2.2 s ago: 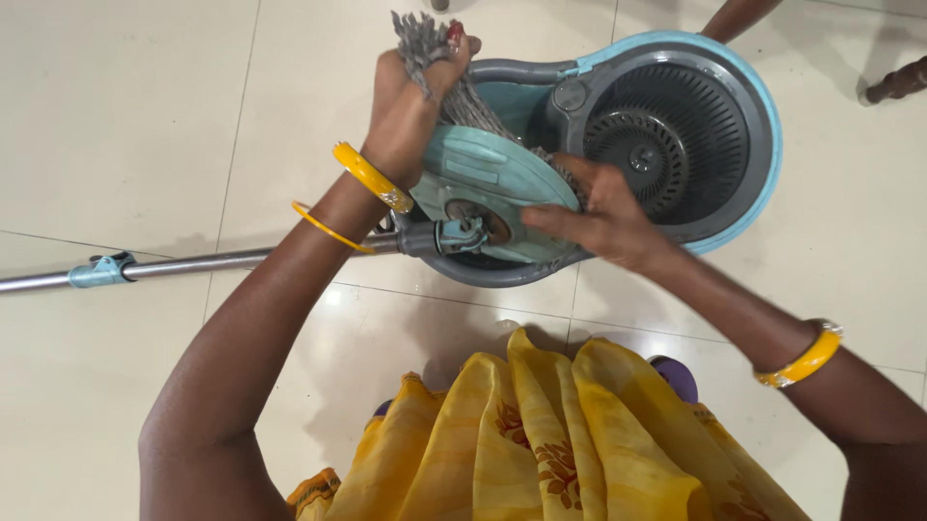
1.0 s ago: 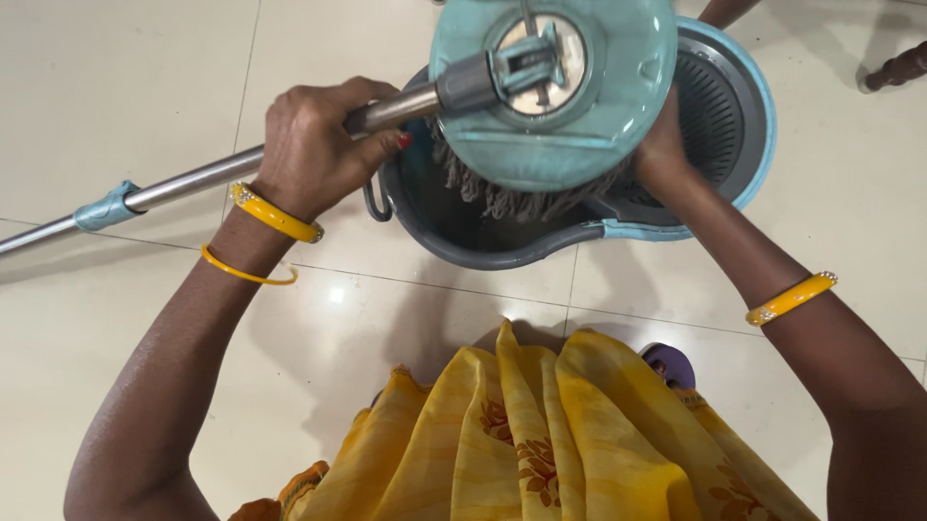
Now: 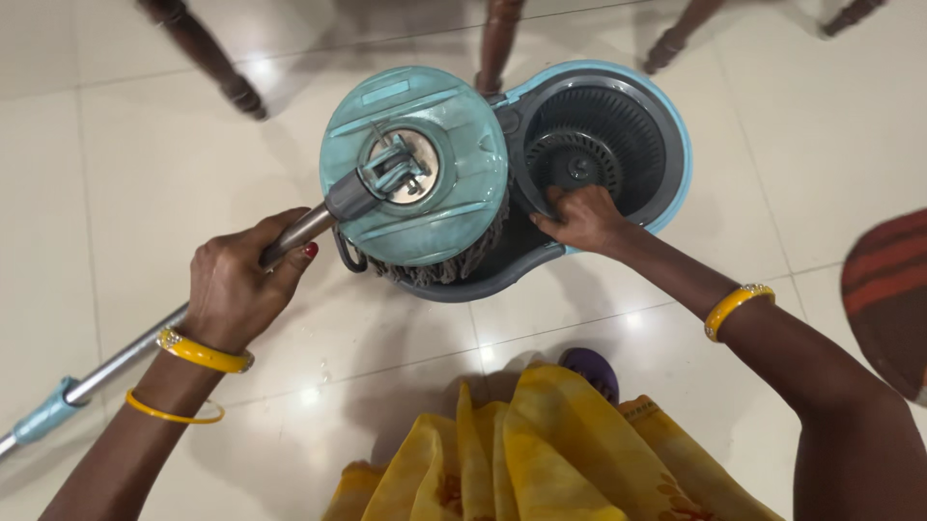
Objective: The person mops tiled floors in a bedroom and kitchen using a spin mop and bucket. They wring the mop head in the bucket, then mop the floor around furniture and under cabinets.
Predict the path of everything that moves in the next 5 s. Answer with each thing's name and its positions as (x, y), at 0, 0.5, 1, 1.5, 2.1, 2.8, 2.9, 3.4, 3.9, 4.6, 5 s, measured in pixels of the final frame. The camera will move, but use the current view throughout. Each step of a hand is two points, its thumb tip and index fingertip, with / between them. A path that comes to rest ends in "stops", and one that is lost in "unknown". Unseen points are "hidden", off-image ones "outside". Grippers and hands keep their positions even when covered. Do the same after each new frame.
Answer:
spin mop with teal head and steel handle: (290, 239) (418, 172) (490, 177) (511, 170) (304, 166) hidden hidden hidden hidden hidden hidden
blue and grey spin mop bucket: (521, 188) (657, 153) (690, 156) (657, 153) (606, 158) stops
left hand: (311, 245)/(306, 211) (452, 167)/(448, 123) (522, 182)/(519, 118) (526, 186)/(528, 122) (740, 1)/outside outside outside unknown
right hand: (536, 219)/(557, 210) (670, 186)/(690, 179) (686, 196)/(707, 198) (676, 206)/(687, 179) outside unknown

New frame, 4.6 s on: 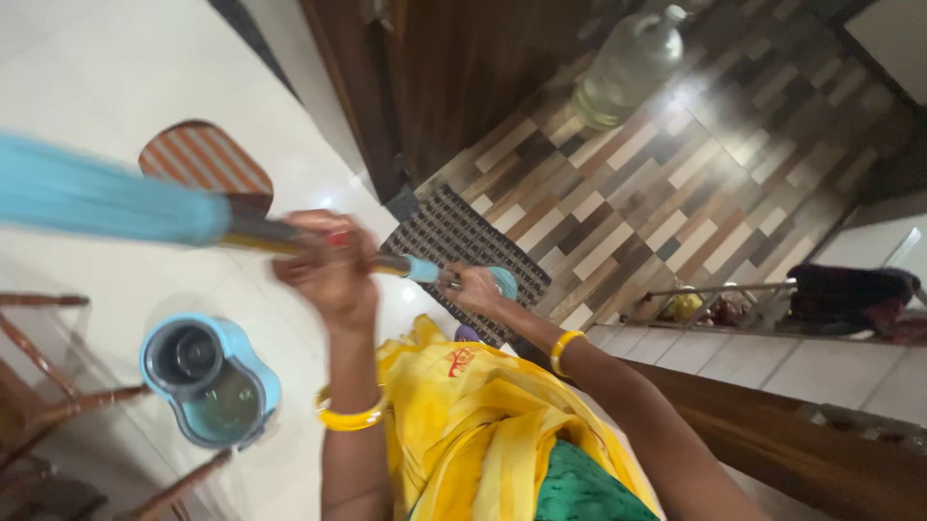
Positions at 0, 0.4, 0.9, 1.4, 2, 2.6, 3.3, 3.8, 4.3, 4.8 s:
spin mop with teal head and steel handle: (406, 266) (472, 198) (520, 188) (660, 135) (828, 98) (907, 131) outside outside outside outside
left hand: (344, 234)/(333, 233) (514, 187)/(506, 188) (575, 174)/(583, 150) (840, 3)/(819, 44) outside outside outside outside outside outside
right hand: (444, 292)/(446, 276) (460, 255)/(469, 240) (472, 220)/(481, 213) (585, 170)/(594, 168) (747, 144)/(755, 144) (812, 168)/(825, 178) outside outside outside outside

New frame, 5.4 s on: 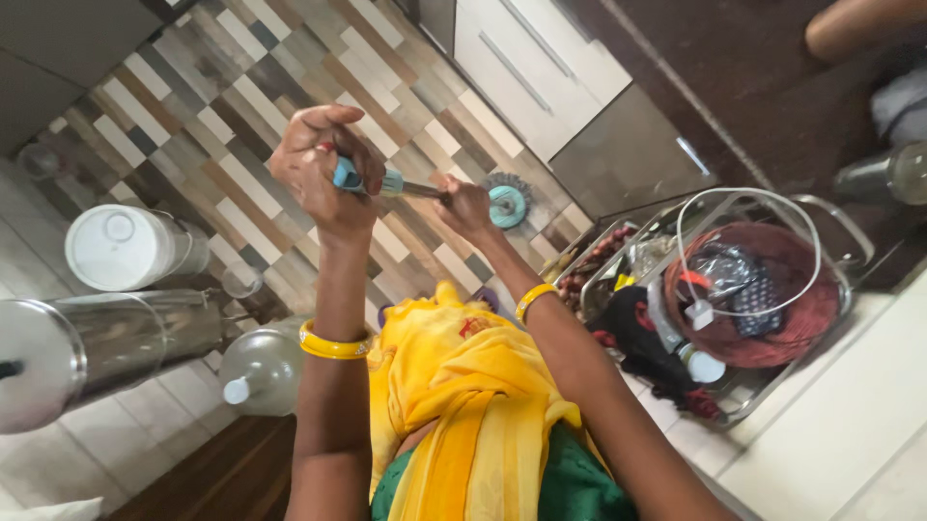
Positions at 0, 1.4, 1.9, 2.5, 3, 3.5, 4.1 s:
spin mop with teal head and steel handle: (432, 192) (63, 92) outside outside outside outside outside
left hand: (315, 149)/(350, 124) outside outside outside outside outside outside
right hand: (434, 205)/(442, 193) (169, 134)/(173, 126) outside outside (20, 151)/outside (116, 110)/(107, 109) (68, 88)/(61, 97)

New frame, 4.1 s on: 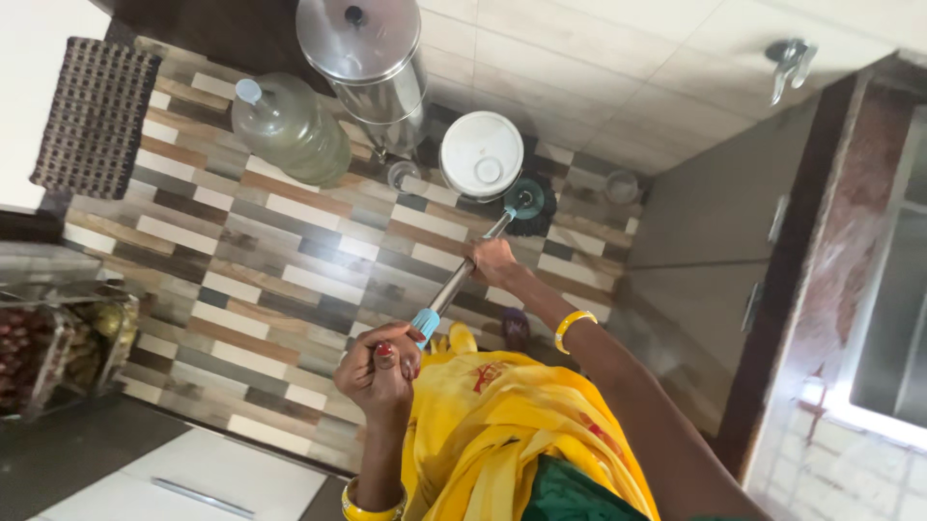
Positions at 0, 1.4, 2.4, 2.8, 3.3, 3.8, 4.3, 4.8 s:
spin mop with teal head and steel handle: (469, 265) (516, 268) (601, 244) (600, 245) (560, 279) (509, 266) (476, 252) (562, 234)
left hand: (386, 346)/(404, 332) (469, 294)/(484, 284) (515, 316)/(529, 324) (559, 275)/(575, 279) (565, 464)/(553, 373) (420, 392)/(446, 376) (366, 304)/(384, 300) (498, 241)/(514, 240)
right hand: (474, 268)/(472, 257) (499, 267)/(505, 267) (572, 242)/(579, 239) (566, 241)/(567, 239) (527, 258)/(526, 247) (508, 247)/(504, 242) (474, 253)/(471, 251) (558, 240)/(556, 231)

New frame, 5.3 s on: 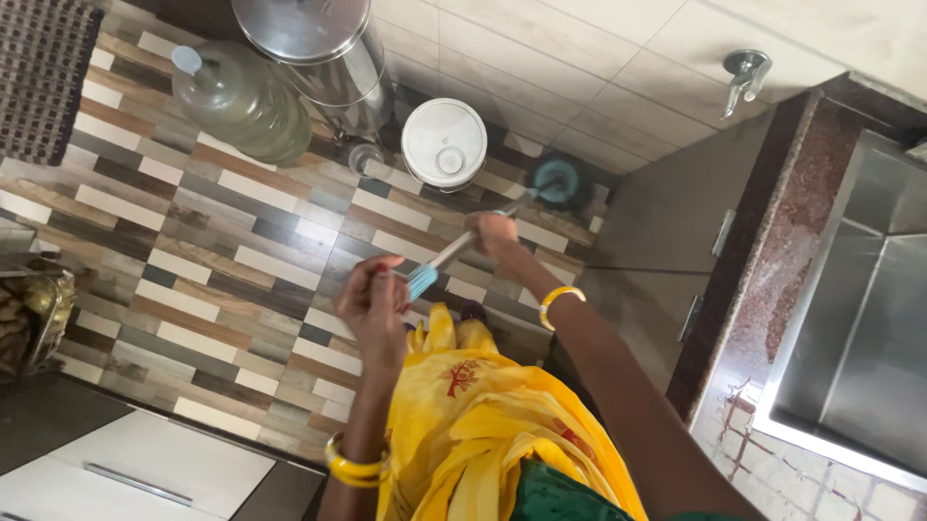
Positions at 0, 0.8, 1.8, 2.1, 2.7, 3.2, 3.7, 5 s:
spin mop with teal head and steel handle: (471, 236) (517, 227) (499, 254) (465, 238) (464, 208) (558, 155) (594, 100) (592, 117)
grey cabinet door with metal handle: (645, 326) (645, 326) (645, 326) (645, 326) (645, 326) (645, 326) (645, 326) (580, 347)
left hand: (387, 270)/(397, 264) (440, 225)/(450, 225) (460, 186)/(472, 193) (387, 252)/(399, 244) (424, 247)/(404, 211) (586, 154)/(597, 118) (616, 111)/(632, 97) (604, 136)/(624, 128)
right hand: (482, 243)/(477, 232) (511, 230)/(511, 222) (482, 254)/(482, 251) (452, 237)/(457, 233) (456, 211)/(459, 194) (601, 261)/(594, 259) (652, 315)/(646, 298) (557, 339)/(555, 341)

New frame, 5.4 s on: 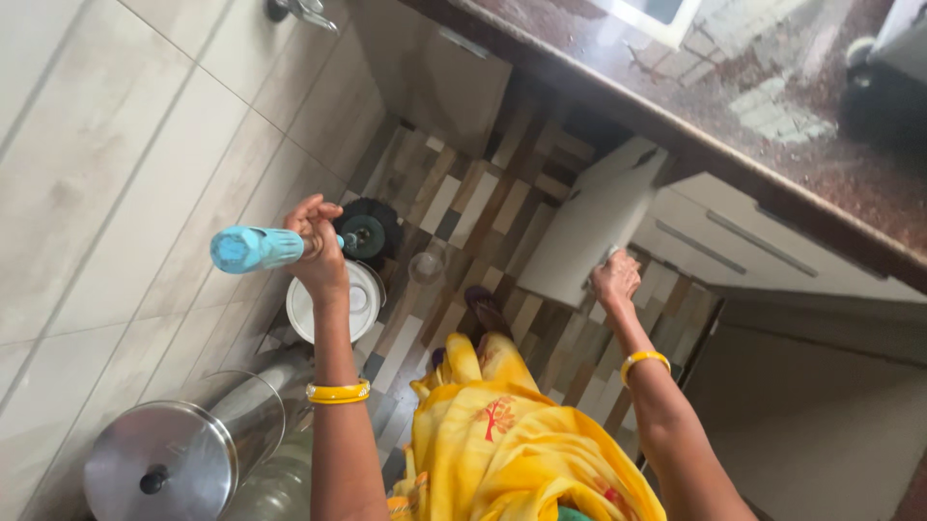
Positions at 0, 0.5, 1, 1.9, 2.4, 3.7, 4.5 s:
spin mop with teal head and steel handle: (307, 245) (290, 168) (263, 183) (262, 150) (268, 199) (370, 414) (486, 306)
grey cabinet door with metal handle: (437, 80) (437, 80) (427, 62) (428, 62) (397, 83) (383, 193) (383, 193)
left hand: (324, 216)/(317, 195) (302, 142)/(285, 119) (238, 180)/(218, 159) (223, 118)/(220, 104) (227, 181)/(222, 172) outside (548, 441)/(503, 383)
right hand: (599, 262)/(610, 256) (487, 107)/(499, 109) (491, 77)/(497, 75) (493, 74)/(501, 72) (428, 146)/(438, 141) (369, 379)/(371, 373) (461, 290)/(456, 267)

